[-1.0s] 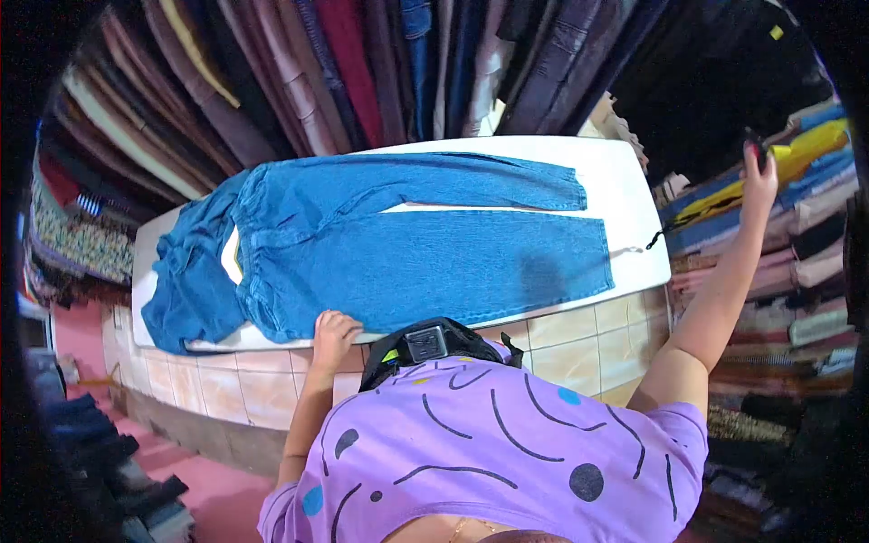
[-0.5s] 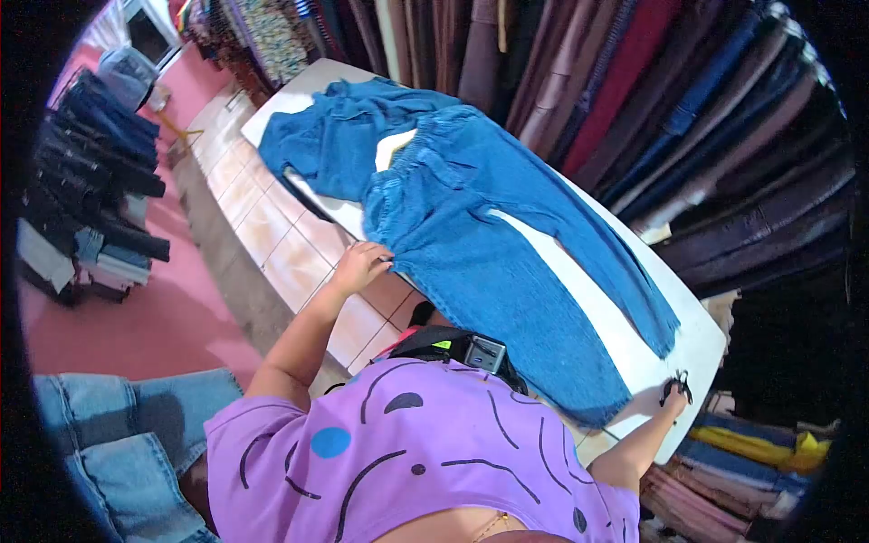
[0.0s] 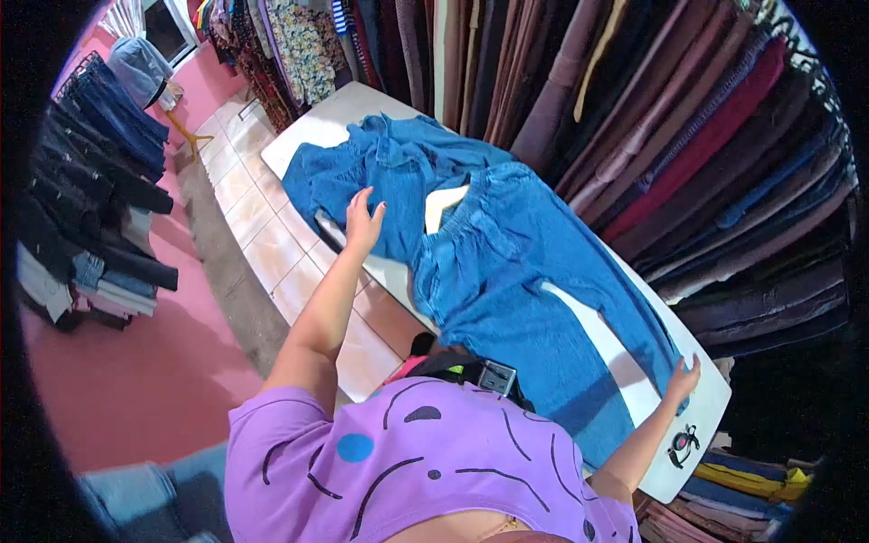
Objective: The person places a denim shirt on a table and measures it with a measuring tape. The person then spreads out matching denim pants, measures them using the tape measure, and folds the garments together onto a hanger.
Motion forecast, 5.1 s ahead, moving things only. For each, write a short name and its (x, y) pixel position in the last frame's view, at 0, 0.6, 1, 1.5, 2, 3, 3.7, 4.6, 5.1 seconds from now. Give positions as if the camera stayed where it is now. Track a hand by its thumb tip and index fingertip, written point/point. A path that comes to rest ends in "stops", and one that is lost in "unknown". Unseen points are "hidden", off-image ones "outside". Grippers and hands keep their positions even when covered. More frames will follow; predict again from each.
blue denim shirt: (377, 170) (413, 207) (445, 215) (465, 232) (470, 231) (457, 230) (459, 213) (464, 227) (479, 248)
blue denim pants: (530, 285) (530, 285) (530, 285) (530, 285) (530, 285) (530, 285) (530, 285) (517, 297) (493, 305)
wooden hanger: (441, 204) hidden hidden hidden hidden hidden hidden (393, 170) (421, 222)
left hand: (382, 205)/(369, 188) (426, 254)/(446, 238) (368, 200)/(356, 191) (396, 217)/(402, 219) (425, 189)/(433, 183) (404, 182)/(399, 182) (390, 185)/(382, 181) (384, 179)/(382, 170) (413, 227)/(417, 208)
right hand: (683, 360)/(696, 356) (487, 179)/(493, 183) (556, 178)/(554, 177) (565, 209)/(553, 211) (562, 197)/(556, 197) (549, 208)/(538, 198) (518, 107)/(515, 100) (587, 295)/(592, 284) (518, 280)/(528, 248)

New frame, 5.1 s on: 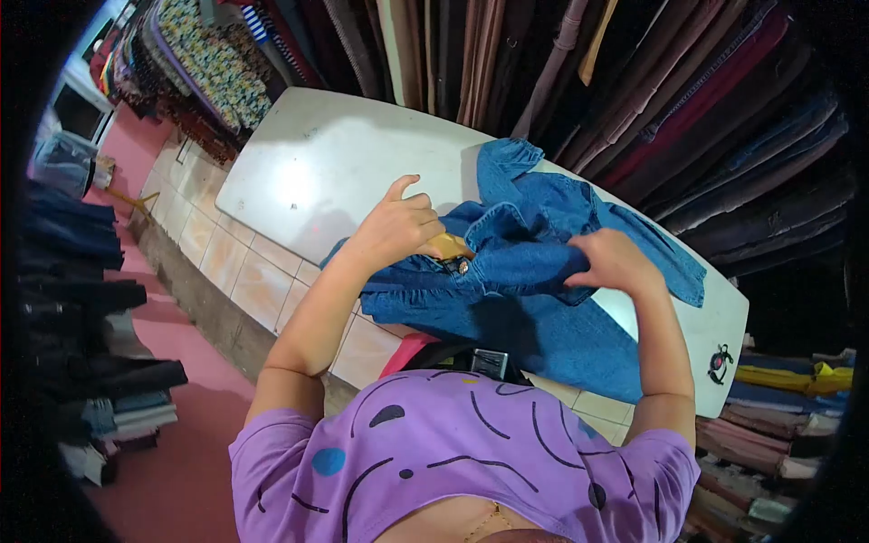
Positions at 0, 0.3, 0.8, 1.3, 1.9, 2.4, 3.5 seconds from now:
blue denim shirt: (502, 244) (509, 288) (371, 400) (356, 420) (462, 391) (447, 377) (512, 419)
blue denim pants: (563, 326) (584, 344) (556, 364) (413, 488) (465, 468) (505, 448) hidden
wooden hanger: (445, 246) (451, 292) (338, 393) (405, 371) (511, 398) (554, 403) (634, 420)
left hand: (441, 256)/(436, 232) (439, 308)/(433, 285) (261, 414)/(262, 389) (236, 404)/(218, 396) (391, 371)/(393, 356) (350, 314)/(337, 293) (326, 333)/(321, 328)
right hand: (569, 281)/(568, 243) (542, 345)/(549, 325) (450, 442)/(451, 419) (490, 412)/(496, 398) (574, 432)/(580, 399) (518, 410)/(508, 400) (622, 433)/(616, 421)

